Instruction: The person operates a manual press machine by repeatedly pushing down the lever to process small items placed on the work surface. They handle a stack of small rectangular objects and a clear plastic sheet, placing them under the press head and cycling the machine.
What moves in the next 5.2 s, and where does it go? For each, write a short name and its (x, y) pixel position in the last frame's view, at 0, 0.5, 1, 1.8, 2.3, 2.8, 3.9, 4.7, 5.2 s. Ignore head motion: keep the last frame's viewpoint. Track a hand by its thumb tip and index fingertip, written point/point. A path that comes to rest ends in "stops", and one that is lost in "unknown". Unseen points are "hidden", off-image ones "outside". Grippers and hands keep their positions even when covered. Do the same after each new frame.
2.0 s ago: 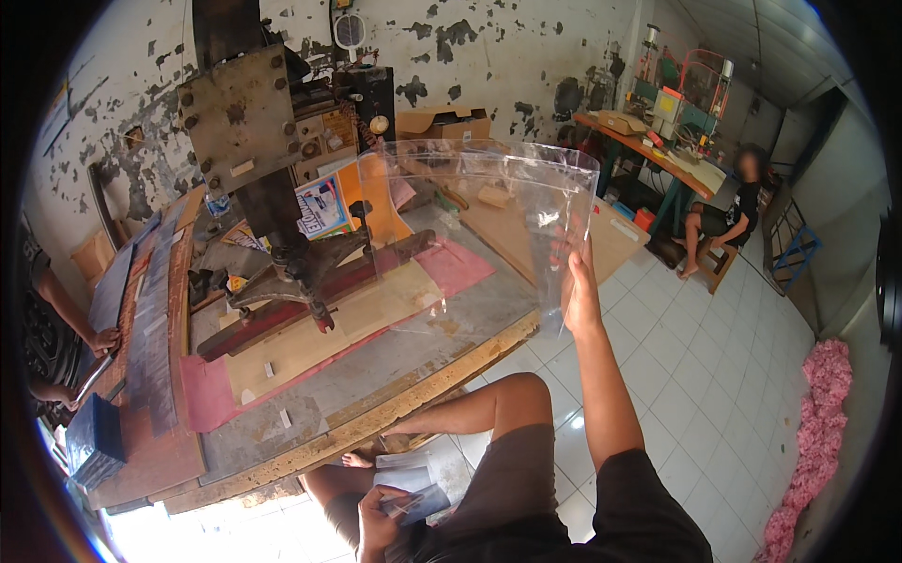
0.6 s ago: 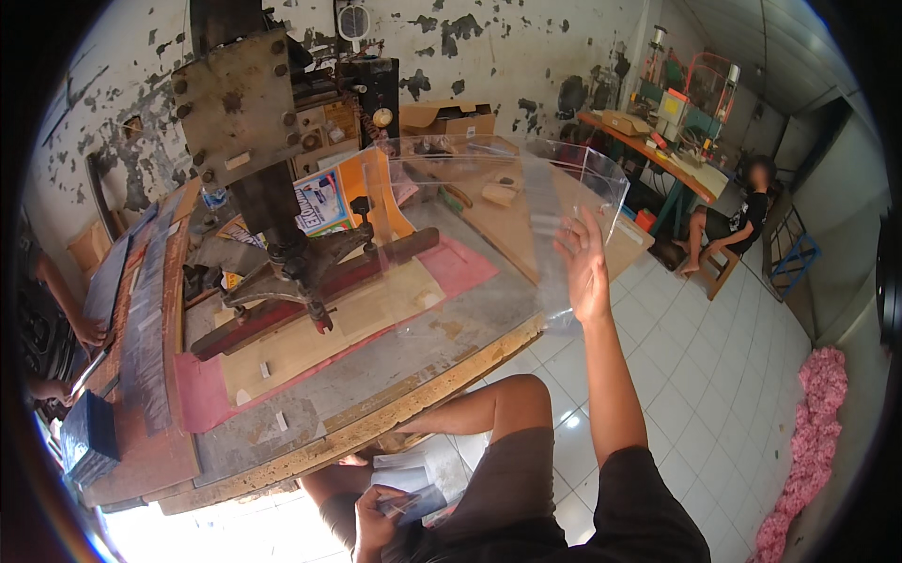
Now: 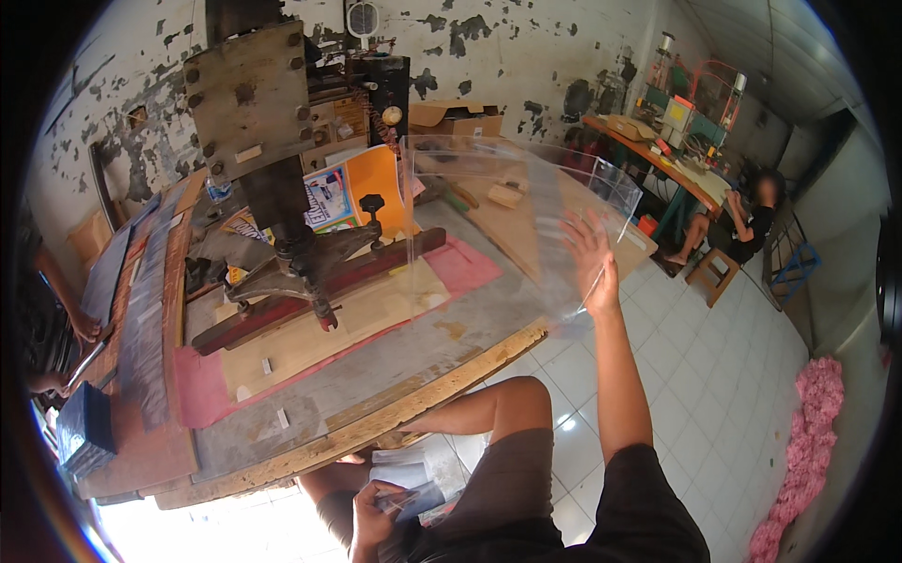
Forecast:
clear plastic box sleeve: (513, 231) (497, 237) (481, 249) (700, 299) (717, 343) (697, 282) (653, 298) (599, 354) (599, 358)
stack of small clear plastic sheets: (416, 500) (413, 504) (411, 489) (400, 481) stops
left hand: (405, 500)/(400, 494) (403, 503)/(399, 496) (402, 488)/(398, 481) (391, 478)/(387, 471) stops
right hand: (612, 254)/(587, 208) (539, 229)/(576, 156) (452, 188)/(406, 155) (820, 192)/(814, 177) (789, 220)/(791, 219) (781, 192)/(780, 187) (760, 171)/(751, 153) (692, 270)/(712, 216) (677, 290)/(702, 234)

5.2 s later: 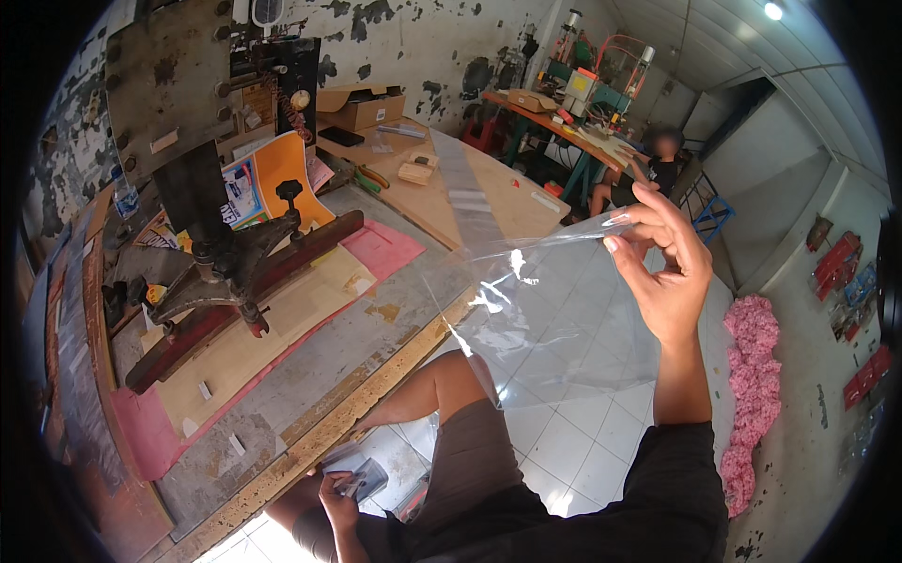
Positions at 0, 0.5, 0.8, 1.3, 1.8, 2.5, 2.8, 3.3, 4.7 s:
clear plastic box sleeve: (550, 312) (549, 308) (549, 304) (541, 309) (535, 310) (568, 204) (568, 162) (591, 175) (481, 422)
stack of small clear plastic sheets: (366, 480) (366, 480) (367, 479) (367, 480) (366, 479) (367, 480) (362, 481) (367, 480) (349, 498)
left hand: (357, 481)/(349, 477) (360, 481)/(350, 477) (359, 481)/(350, 477) (360, 481)/(350, 477) (360, 480)/(350, 476) (358, 480)/(351, 476) (355, 482)/(349, 477) (356, 485)/(351, 476) (339, 498)/(336, 495)
right hand: (614, 239)/(635, 186) (610, 247)/(635, 193) (609, 251)/(633, 198) (608, 251)/(622, 214) (611, 246)/(618, 222) (710, 85)/(703, 73) (711, 73)/(708, 62) (731, 87)/(727, 77) (530, 387)/(528, 382)

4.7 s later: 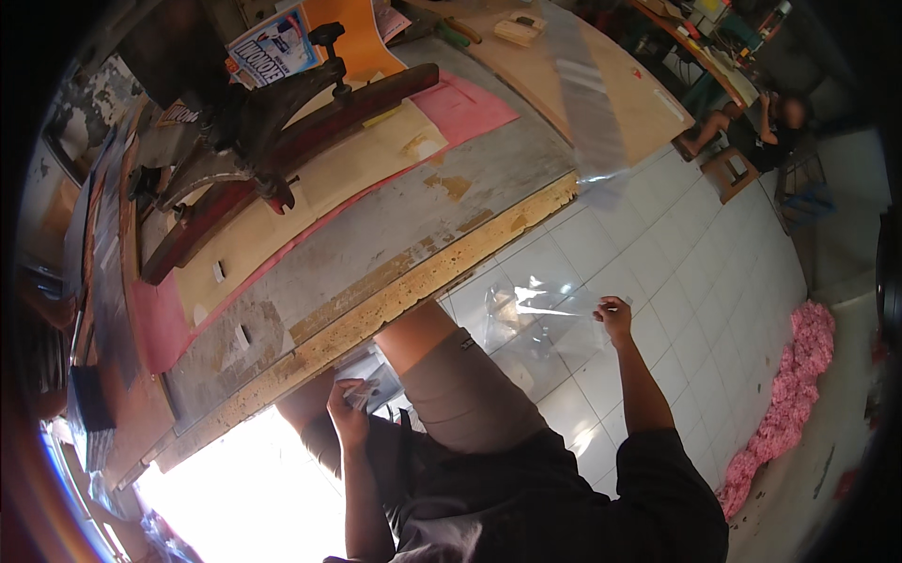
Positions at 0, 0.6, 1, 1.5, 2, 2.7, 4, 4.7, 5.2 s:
stack of small clear plastic sheets: (375, 388) (396, 410) (424, 411) (414, 404) (432, 403) (452, 418) (450, 412) (451, 415) (443, 410)
single small clear plastic sheet: hidden hidden hidden hidden (429, 364) (464, 376) (468, 329) (451, 358) (441, 452)
left hand: (364, 387)/(361, 384) (386, 410)/(377, 402) (421, 422)/(414, 408) (420, 419)/(405, 388) (431, 416)/(386, 355) (445, 433)/(408, 361) (440, 426)/(415, 350) (443, 426)/(413, 352) (439, 413)/(428, 386)
right hand: (600, 305)/(600, 299) (535, 330)/(531, 322) (441, 380)/(434, 361) (450, 383)/(423, 369) (460, 357)/(465, 350) (506, 351)/(507, 346) (505, 310)/(510, 306) (497, 357)/(507, 355) (480, 484)/(484, 477)

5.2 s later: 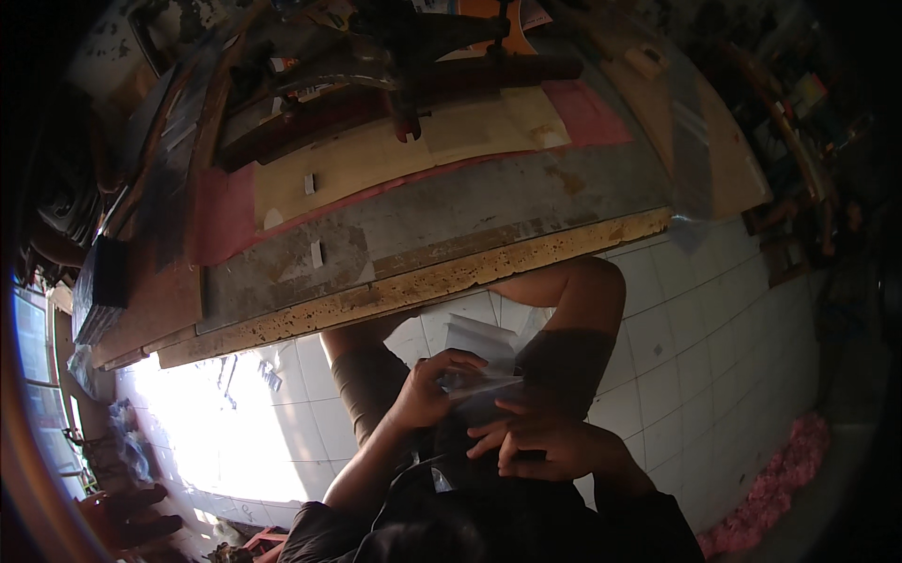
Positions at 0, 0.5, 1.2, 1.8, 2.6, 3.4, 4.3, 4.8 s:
stack of small clear plastic sheets: (483, 390) (486, 401) (466, 397) (460, 371) (475, 370) (468, 378) (452, 377) (446, 382)
single small clear plastic sheet: (476, 429) (488, 414) (469, 420) (475, 403) (487, 462) (493, 402) (382, 228) (380, 199)
left hand: (478, 392)/(478, 363) (477, 399)/(484, 388) (455, 402)/(457, 388) (455, 365)/(457, 353) (469, 365)/(449, 317) (457, 360)/(451, 337) (444, 378)/(441, 360) (440, 385)/(434, 364)
right hand: (504, 471)/(510, 465) (515, 366)/(508, 345) (514, 330)/(520, 306) (483, 394)/(458, 382) (508, 471)/(506, 467) (568, 381)/(552, 380) (402, 239)/(394, 187) (361, 202)/(346, 161)

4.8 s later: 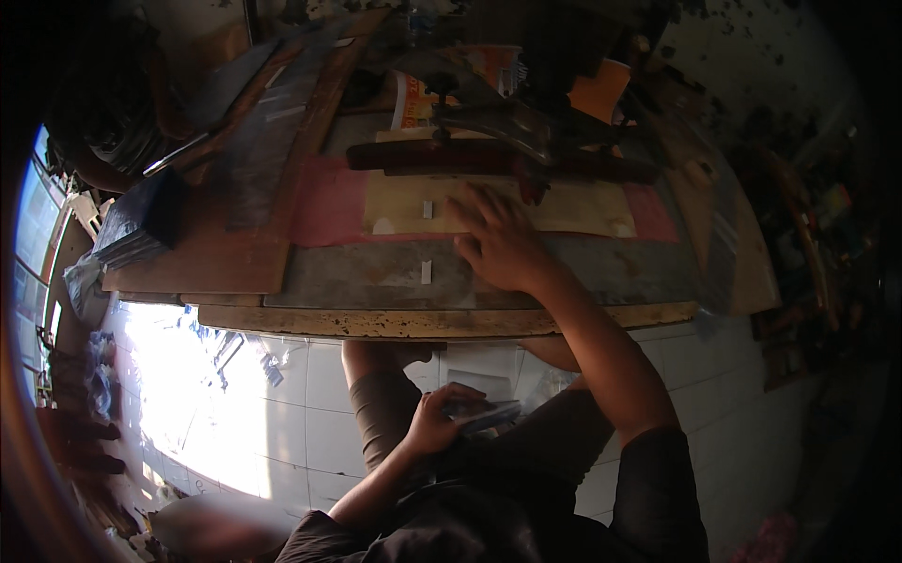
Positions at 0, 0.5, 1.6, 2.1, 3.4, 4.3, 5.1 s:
stack of small clear plastic sheets: (485, 415) (479, 414) (479, 410) (479, 406) (481, 402) (479, 398) (473, 395)
left hand: (479, 417)/(478, 397) (469, 416)/(470, 395) (468, 414)/(471, 391) (470, 410)/(470, 390) (469, 404)/(468, 386) (471, 401)/(467, 384) (465, 401)/(461, 379)
right hand: (460, 240)/(455, 199) (460, 243)/(458, 202) (457, 235)/(459, 194) (451, 233)/(454, 194) (492, 297)/(494, 250) (489, 296)/(491, 247) (535, 344)/(549, 317)

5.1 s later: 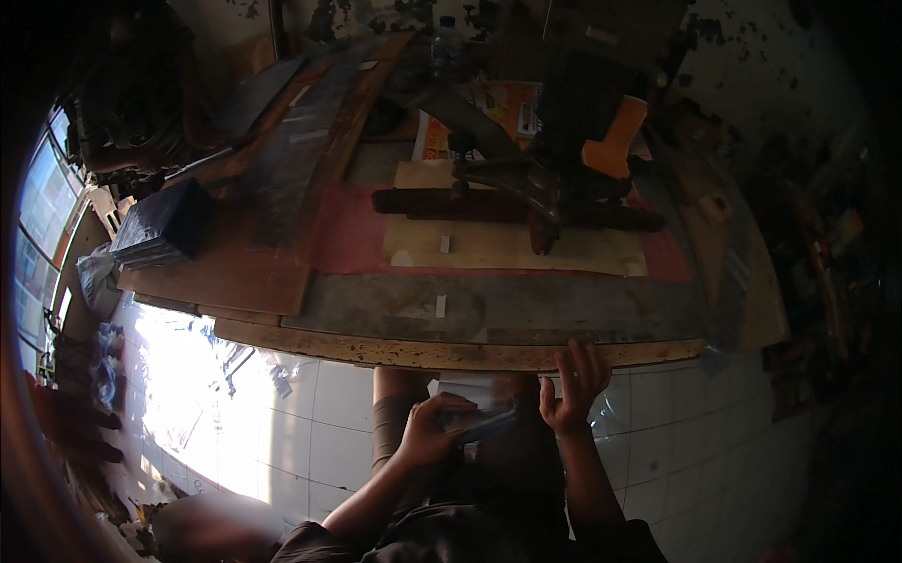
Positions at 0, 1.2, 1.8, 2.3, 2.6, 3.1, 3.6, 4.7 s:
single small clear plastic sheet: (488, 276) (488, 276) (488, 276) (488, 276) (488, 276) (488, 276) (488, 276) (503, 245)
right hand: (544, 378)/(558, 352) (539, 376)/(576, 369) unknown

